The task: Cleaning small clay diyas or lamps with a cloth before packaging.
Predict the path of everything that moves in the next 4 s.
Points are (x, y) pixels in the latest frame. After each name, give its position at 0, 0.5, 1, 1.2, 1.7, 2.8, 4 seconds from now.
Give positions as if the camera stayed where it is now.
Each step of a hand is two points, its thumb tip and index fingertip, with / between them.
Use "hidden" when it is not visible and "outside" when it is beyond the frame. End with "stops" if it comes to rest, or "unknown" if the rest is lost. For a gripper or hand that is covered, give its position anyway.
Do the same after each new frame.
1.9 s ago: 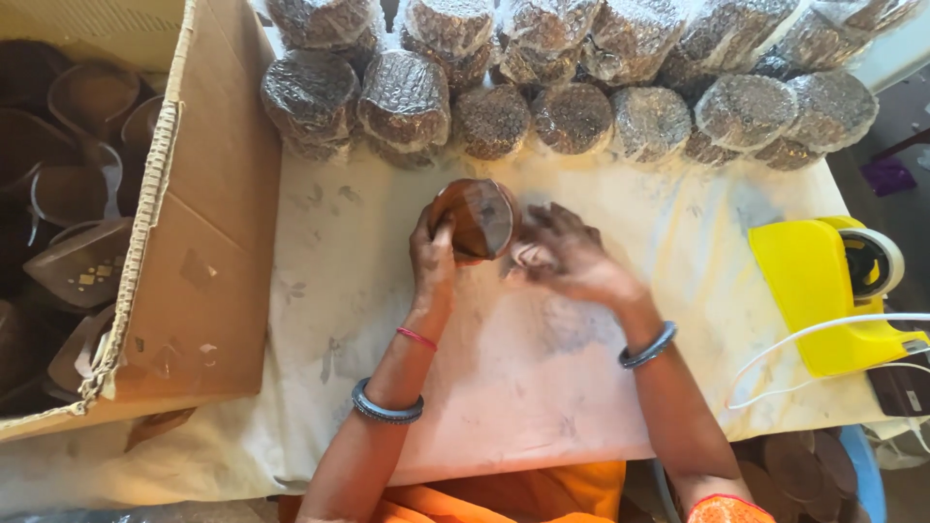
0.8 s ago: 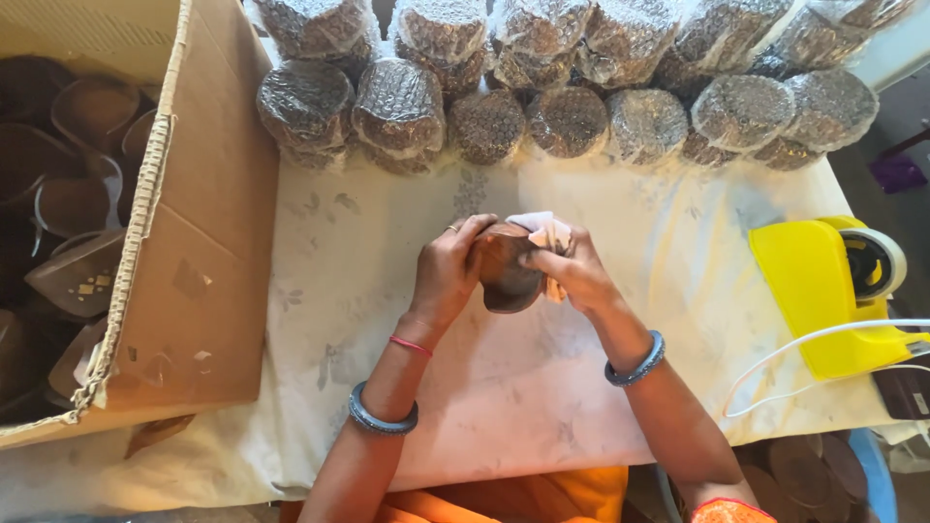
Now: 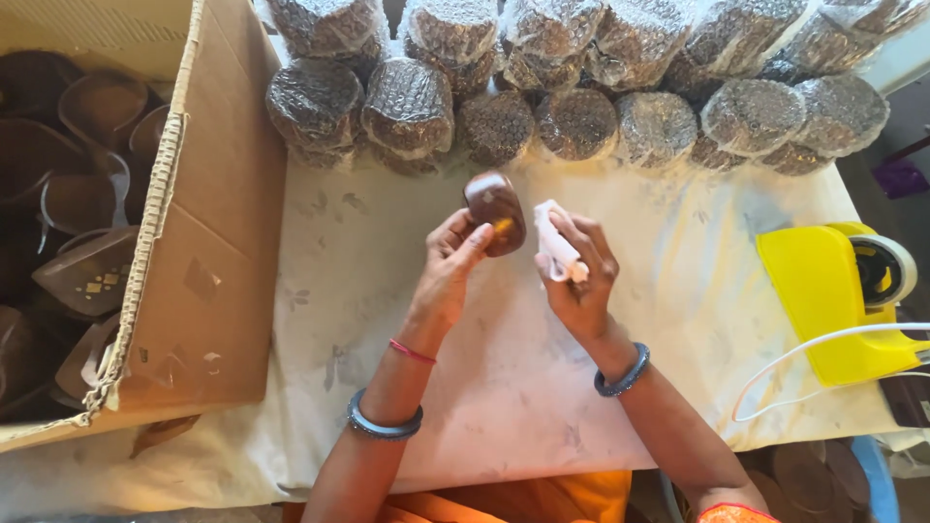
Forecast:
brown curved cup-shaped holder: (494, 214) (512, 237) (519, 241) (501, 254) (525, 255) (495, 233) (492, 236)
pale pink cloth: (557, 243) (551, 216) (557, 216) (528, 231) (548, 219) (498, 247) (506, 241)
left hand: (488, 227)/(499, 215) (521, 270)/(525, 262) (511, 282)/(510, 271) (527, 292)/(514, 260) (511, 300)/(525, 285) (514, 288)/(507, 264) (505, 280)/(509, 265)
right hand: (535, 255)/(546, 214) (540, 219)/(536, 199) (555, 212)/(544, 206) (526, 235)/(521, 225) (540, 224)/(529, 211) (499, 271)/(484, 235) (505, 259)/(506, 224)

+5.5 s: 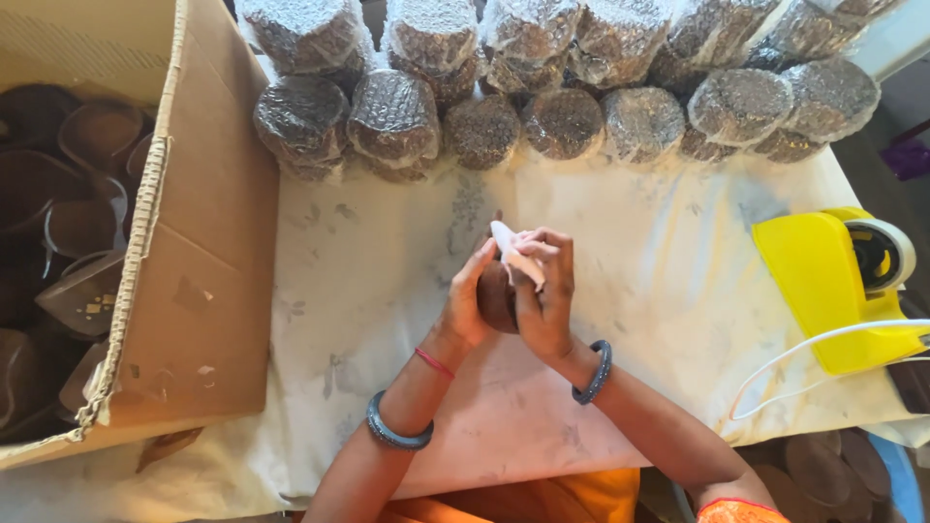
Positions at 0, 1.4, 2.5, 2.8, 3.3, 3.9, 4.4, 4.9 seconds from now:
brown curved cup-shaped holder: (500, 291) (498, 249) (497, 250) (490, 256) (513, 251) (502, 253) (494, 252) (495, 251)
pale pink cloth: (516, 254) (510, 273) (506, 274) (495, 282) (530, 246) (517, 272) (513, 264) (510, 258)
left hand: (488, 244)/(502, 215) (482, 231)/(512, 214) (477, 240)/(481, 195) (467, 228)/(507, 237) (499, 251)/(489, 203) (484, 239)/(479, 192) (471, 231)/(487, 203) (466, 228)/(479, 196)
right hand: (522, 261)/(526, 248) (500, 276)/(499, 241) (503, 272)/(495, 238) (487, 307)/(487, 255) (521, 253)/(518, 233) (520, 259)/(507, 227) (503, 279)/(509, 234) (514, 272)/(498, 241)

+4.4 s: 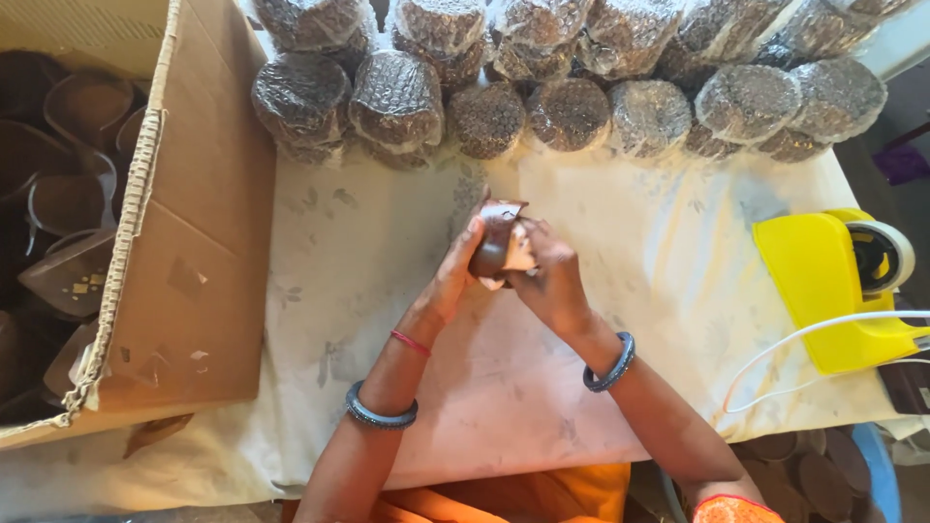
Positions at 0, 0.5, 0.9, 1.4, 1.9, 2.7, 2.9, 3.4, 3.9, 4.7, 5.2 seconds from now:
brown curved cup-shaped holder: (497, 241) (498, 240) (495, 241) (506, 240) (516, 230) (521, 226) (503, 245) (511, 234) (490, 233) (523, 263) (500, 232)
pale pink cloth: (516, 254) (514, 247) (512, 265) (530, 229) (540, 231) (546, 227) (515, 245) (540, 238) (566, 209) (546, 227) (546, 233)
left hand: (475, 219)/(491, 192) (470, 216)/(483, 184) (463, 213)/(501, 207) (480, 224)/(480, 187) (504, 237)/(491, 184) (502, 242)/(495, 186) (484, 227)/(506, 196) (487, 237)/(504, 186) (448, 207)/(508, 226) (509, 239)/(519, 216) (482, 220)/(508, 212)
right hand: (506, 269)/(513, 223) (517, 262)/(502, 230) (508, 273)/(499, 240) (528, 253)/(515, 215) (525, 249)/(521, 216) (540, 245)/(536, 207) (521, 259)/(507, 220) (520, 255)/(526, 216) (565, 224)/(571, 190) (533, 236)/(542, 203) (539, 242)/(551, 213)

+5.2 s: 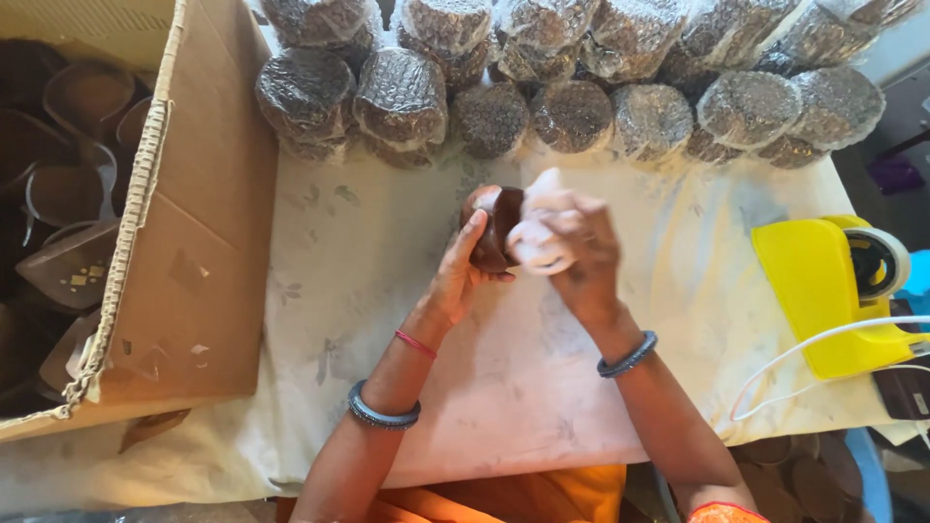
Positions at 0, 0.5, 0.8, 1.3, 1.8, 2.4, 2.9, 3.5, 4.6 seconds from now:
brown curved cup-shaped holder: (494, 230) (507, 238) (477, 219) (509, 271) (505, 258) (497, 242) (461, 220) (506, 257) (514, 241)
pale pink cloth: (541, 231) (544, 230) (545, 230) (521, 227) (534, 221) (506, 273) (524, 244) (536, 222) (522, 275)
left hand: (476, 217)/(502, 210) (523, 257)/(492, 185) (466, 223)/(457, 174) (515, 247)/(508, 203) (488, 225)/(513, 210) (485, 226)/(487, 191) (436, 210)/(438, 163) (507, 244)/(500, 201) (529, 261)/(497, 192)
right hand: (533, 240)/(545, 211) (511, 268)/(504, 233) (547, 253)/(536, 218) (520, 241)/(524, 209) (529, 233)/(537, 200) (508, 265)/(501, 230) (534, 258)/(527, 233) (538, 240)/(538, 199) (503, 276)/(507, 243)

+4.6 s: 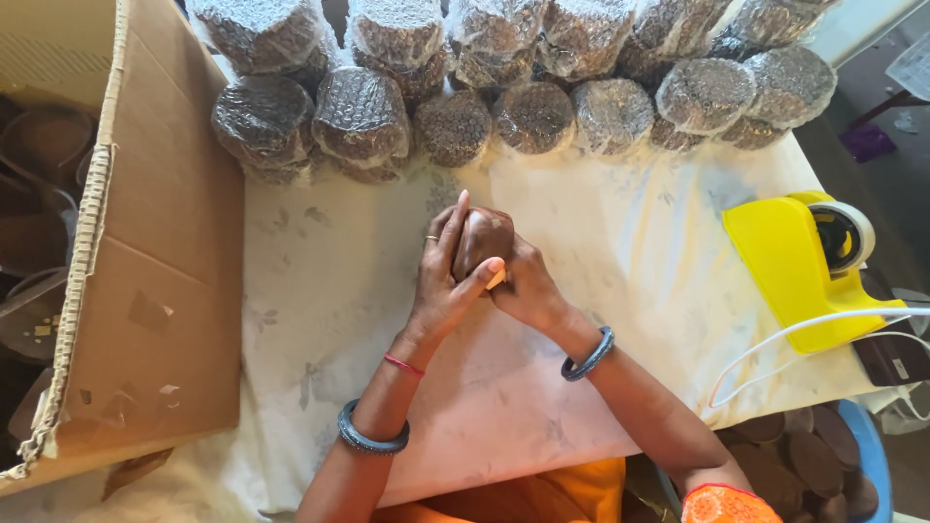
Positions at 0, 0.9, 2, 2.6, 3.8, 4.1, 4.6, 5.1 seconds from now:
brown curved cup-shaped holder: (484, 244) (453, 223) (485, 236) (476, 244) stops
pale pink cloth: (497, 276) (595, 228) (649, 250) stops
dark brown round disc: hidden hidden hidden hidden hidden hidden (570, 373) (550, 300)
left hand: (500, 263)/(463, 197) (440, 225)/(420, 209) (491, 284)/(466, 222) (480, 283)/(465, 241) (484, 281)/(457, 233) (483, 280)/(457, 238) (477, 276)/(460, 236) (474, 279)/(464, 239)
right hand: (479, 279)/(480, 246) (602, 240)/(597, 207) (736, 490)/(756, 464) (810, 458)/(816, 460) (682, 493)/(717, 496) (685, 510)/(696, 505) (596, 367)/(603, 354) (805, 500)/(831, 469)

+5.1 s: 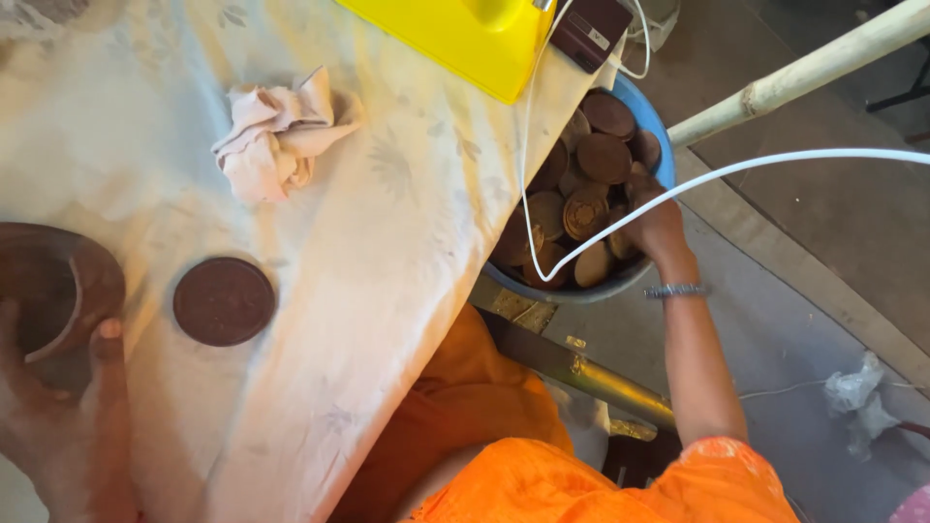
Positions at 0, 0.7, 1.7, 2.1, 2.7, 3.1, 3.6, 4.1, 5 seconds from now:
brown curved cup-shaped holder: (44, 301) (63, 312) (54, 297) (59, 290) (45, 276) (55, 277) outside hidden hidden
pale pink cloth: (278, 137) (278, 137) (278, 137) (278, 137) (278, 137) (278, 137) (278, 137) (278, 137) outside
brown engraved round disc: hidden hidden hidden hidden hidden (630, 169) (575, 296) outside outside
brown round disc: hidden hidden (679, 136) (621, 130) hidden hidden hidden hidden hidden
left hand: (119, 334)/(20, 313) (135, 332)/(40, 310) (127, 329)/(43, 311) (130, 324)/(55, 306) (123, 316)/(23, 296) (134, 321)/(34, 302) (128, 309)/(16, 285) outside outside
right hand: (615, 217)/(621, 176) (577, 217)/(586, 194) (674, 137)/(695, 120) (618, 191)/(629, 151) (635, 166)/(636, 162) (634, 175)/(647, 133) (573, 295)/(562, 279) outside outside

